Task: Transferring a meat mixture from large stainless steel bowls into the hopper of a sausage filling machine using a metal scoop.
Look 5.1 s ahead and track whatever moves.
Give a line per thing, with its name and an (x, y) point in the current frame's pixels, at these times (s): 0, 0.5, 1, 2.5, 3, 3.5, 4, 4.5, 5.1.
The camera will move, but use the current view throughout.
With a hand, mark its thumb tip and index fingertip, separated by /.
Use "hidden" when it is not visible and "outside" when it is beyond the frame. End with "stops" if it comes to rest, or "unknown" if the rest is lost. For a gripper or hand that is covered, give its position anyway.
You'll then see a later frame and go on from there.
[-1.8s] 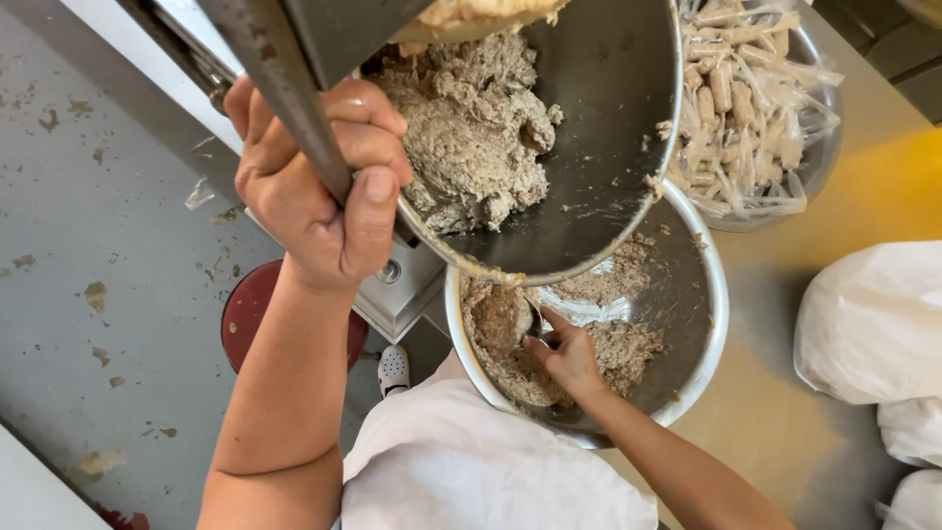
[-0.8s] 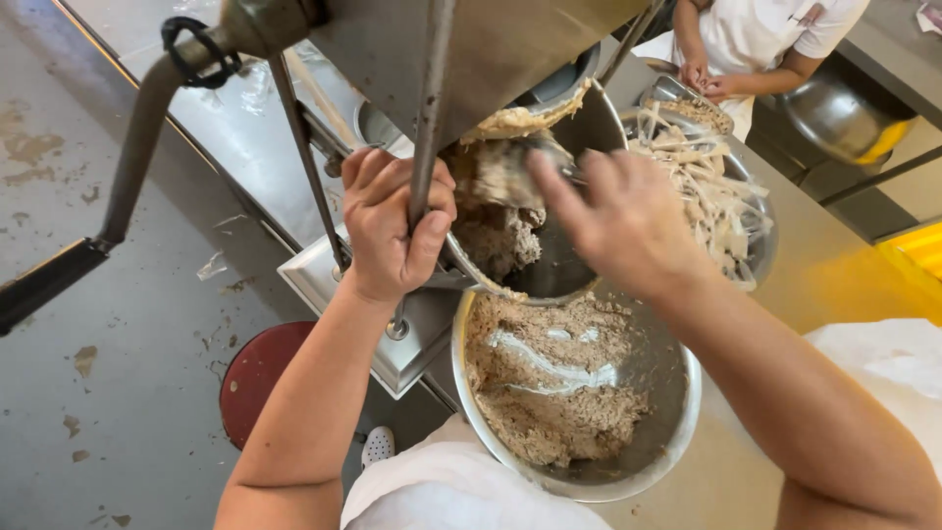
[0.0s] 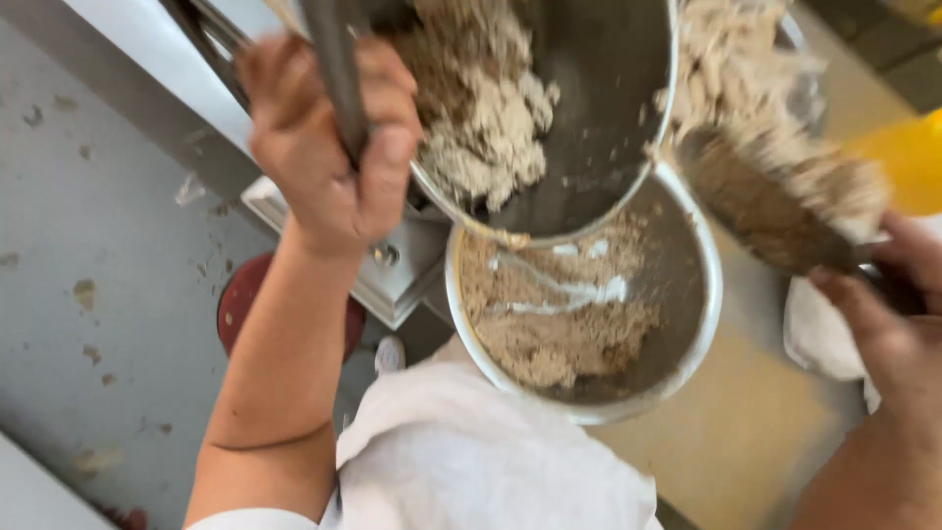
metal scoop: (787, 206) (542, 344) (639, 221) (563, 307) (690, 92) outside (663, 236) (575, 285) (527, 333)
left hand: (393, 129)/(413, 136) (385, 118)/(398, 131) (379, 111)/(399, 136) (385, 117)/(407, 140) (382, 106)/(403, 132) (388, 105)/(407, 127) (392, 98)/(411, 124) (388, 101)/(403, 119) (383, 104)/(395, 126)
right hand: (808, 277)/(858, 222) (598, 366)/(562, 335) (658, 244)/(650, 219) (576, 311)/(580, 323) (715, 159)/(739, 71) (684, 24)/outside (704, 260)/(704, 236) (603, 290)/(598, 262) (546, 348)/(552, 353)

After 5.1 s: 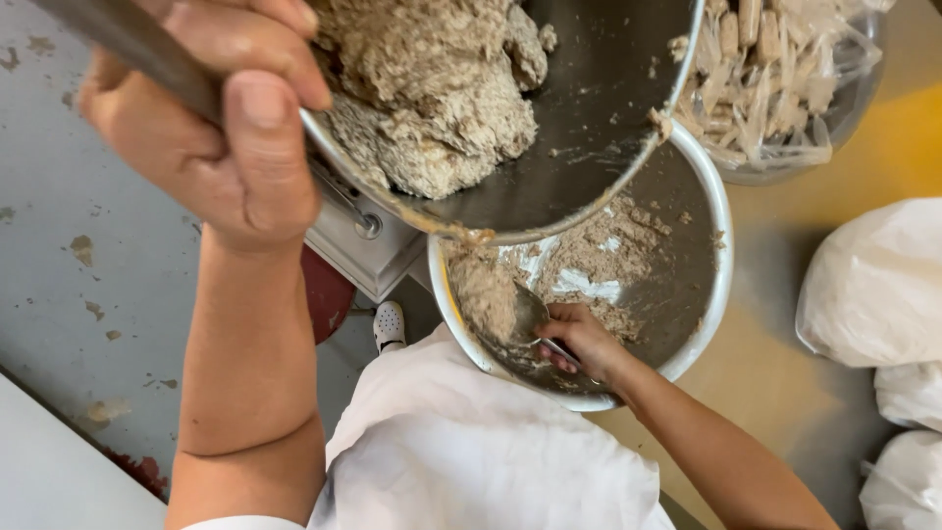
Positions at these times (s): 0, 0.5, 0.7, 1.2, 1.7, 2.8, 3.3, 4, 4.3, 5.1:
metal scoop: (518, 314) (808, 192) outside outside (624, 172) (536, 257) (616, 296) (510, 290) (595, 238) (549, 311)
left hand: (251, 82)/(313, 102) (253, 64)/(321, 97) (255, 57)/(318, 95) (260, 54)/(322, 99) (270, 54)/(332, 97) (275, 57)/(325, 123) (264, 51)/(311, 104) (263, 57)/(312, 116) (259, 38)/(315, 114) (278, 49)/(288, 129)
right hand: (537, 330)/(543, 335) (815, 251)/(799, 214) outside (803, 11)/outside (643, 181)/(638, 154) (577, 233)/(560, 242) (639, 311)/(667, 297) (551, 281)/(514, 249) (620, 216)/(606, 229) (559, 327)/(558, 288)

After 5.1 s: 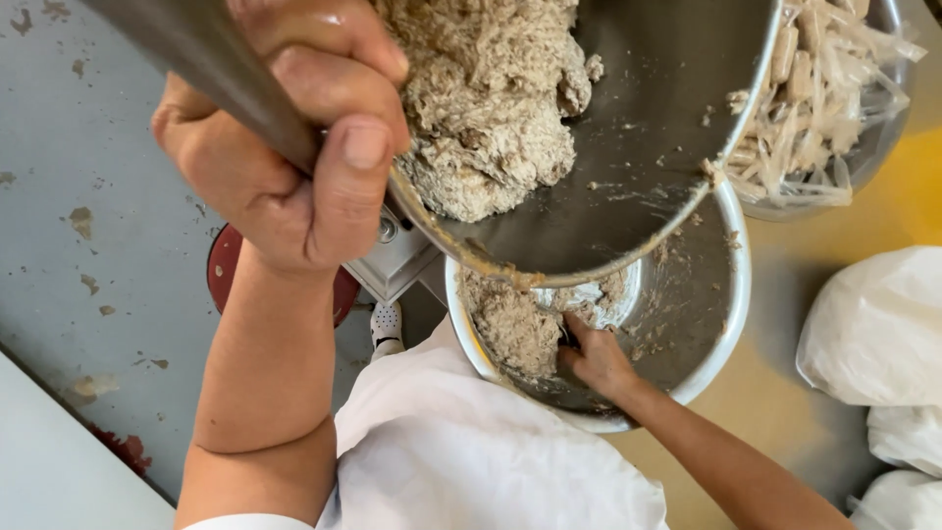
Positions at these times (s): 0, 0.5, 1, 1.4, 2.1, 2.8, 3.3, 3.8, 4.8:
metal scoop: (556, 333) (530, 323) (815, 257) (494, 15) outside (590, 325) (526, 336) (662, 296) outside
left hand: (367, 114)/(351, 176) (362, 117)/(401, 143) (355, 148)/(392, 149) (372, 169)/(395, 146) (373, 120)/(402, 139) (352, 133)/(389, 132) (348, 146)/(390, 138) (358, 127)/(389, 142) (368, 112)/(398, 144)
right hand: (565, 349)/(567, 310) (542, 342)/(552, 340) (833, 300)/(808, 306) (547, 47)/outside (938, 228)/outside (653, 339)/(627, 313) (542, 366)/(546, 339) (684, 331)/(682, 324) outside

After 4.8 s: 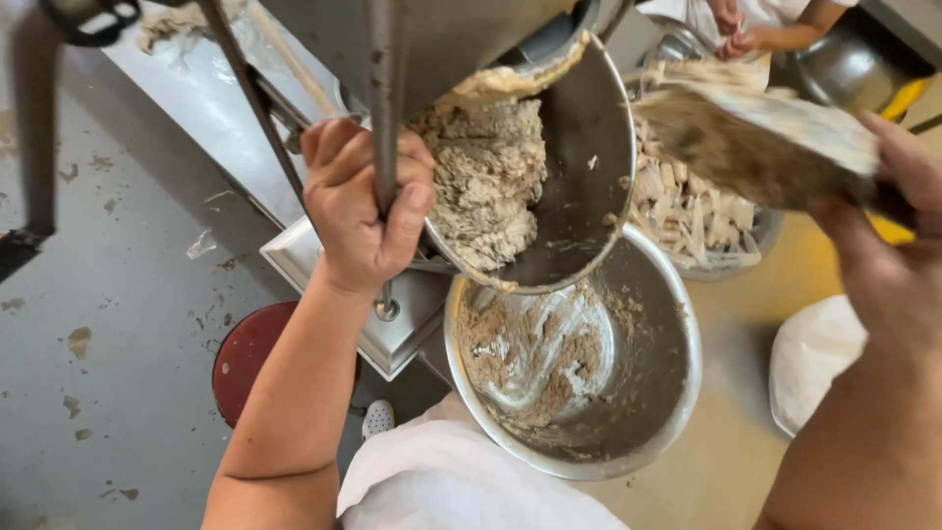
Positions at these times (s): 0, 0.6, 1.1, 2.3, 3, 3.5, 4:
metal scoop: (773, 150) (594, 304) (502, 379) (505, 373) (709, 302) (561, 124) hidden
left hand: (417, 179)/(424, 204) (412, 180)/(420, 211) (414, 183)/(387, 214) (420, 179)/(428, 200) (413, 177)/(419, 204) (422, 188)/(424, 198) (411, 178)/(421, 209)
right hand: (815, 209)/(865, 133) (594, 302)/(604, 292) (516, 404)/(517, 403) (513, 390)/(506, 380) (725, 342)/(714, 324) (615, 126)/(595, 77) unknown

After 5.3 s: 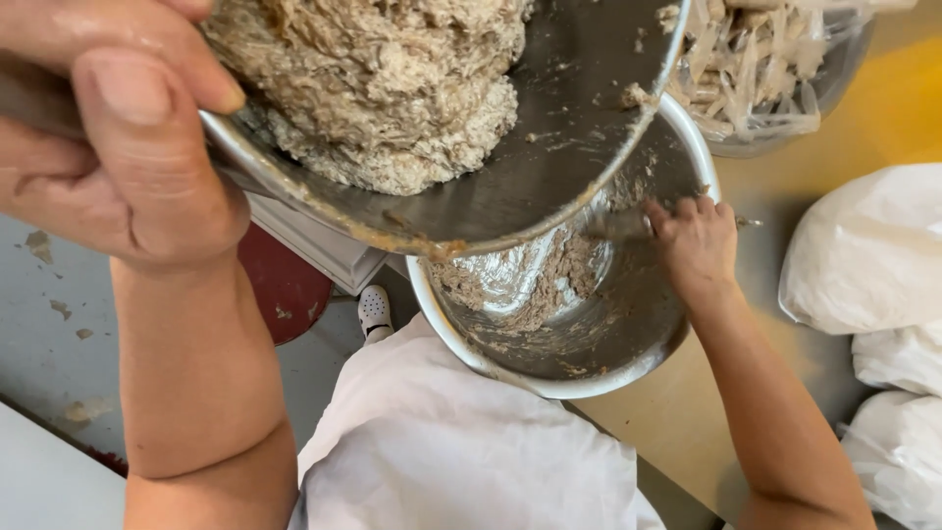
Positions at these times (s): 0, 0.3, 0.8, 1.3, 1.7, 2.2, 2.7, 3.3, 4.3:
metal scoop: (621, 225) (575, 311) (585, 261) (561, 307) (503, 290) (589, 259) (741, 19) outside (541, 256)
left hand: (139, 63)/(206, 117) (129, 84)/(220, 99) (130, 74)/(227, 95) (149, 72)/(244, 98) (139, 51)/(248, 84) (155, 45)/(252, 92) (151, 99)/(222, 90) (156, 51)/(250, 78) (177, 48)/(262, 80)
right hand: (671, 230)/(651, 204) (608, 311)/(608, 303) (621, 276)/(608, 246) (613, 303)/(587, 286) (522, 306)/(522, 283) (633, 286)/(617, 240) (835, 37)/outside outside (554, 249)/(563, 250)

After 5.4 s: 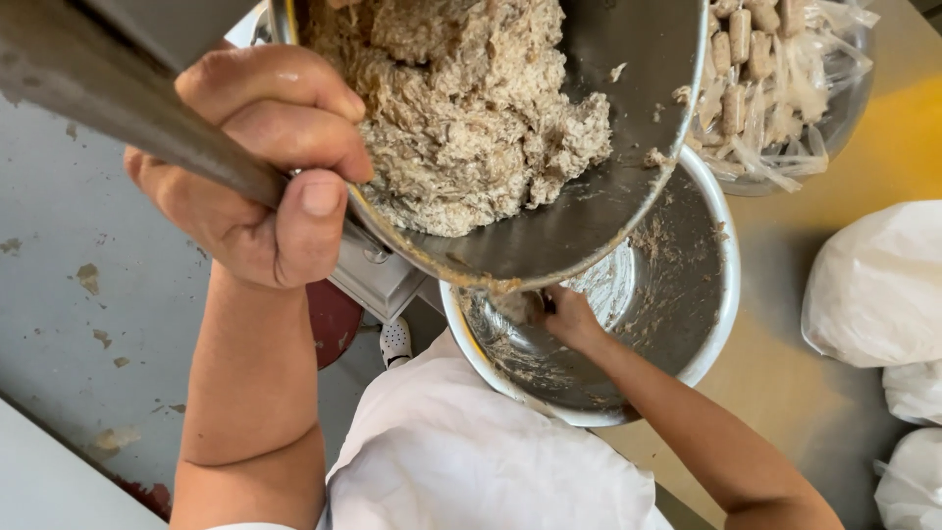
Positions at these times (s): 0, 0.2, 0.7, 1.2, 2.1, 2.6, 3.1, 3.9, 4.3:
metal scoop: (521, 306) (516, 314) (543, 282) (510, 295) (515, 296) (758, 90) (664, 30) outside (695, 4)
left hand: (321, 174)/(372, 164) (323, 180)/(378, 162) (309, 169)/(345, 185) (327, 165)/(374, 172) (328, 156)/(377, 164) (329, 152)/(367, 171) (324, 148)/(370, 162) (323, 143)/(361, 165) (328, 135)/(364, 161)
right hand: (544, 319)/(537, 298) (535, 339)/(533, 297) (540, 266)/(538, 260) (529, 315)/(526, 275) (539, 318)/(532, 284) (924, 100)/outside outside outside outside

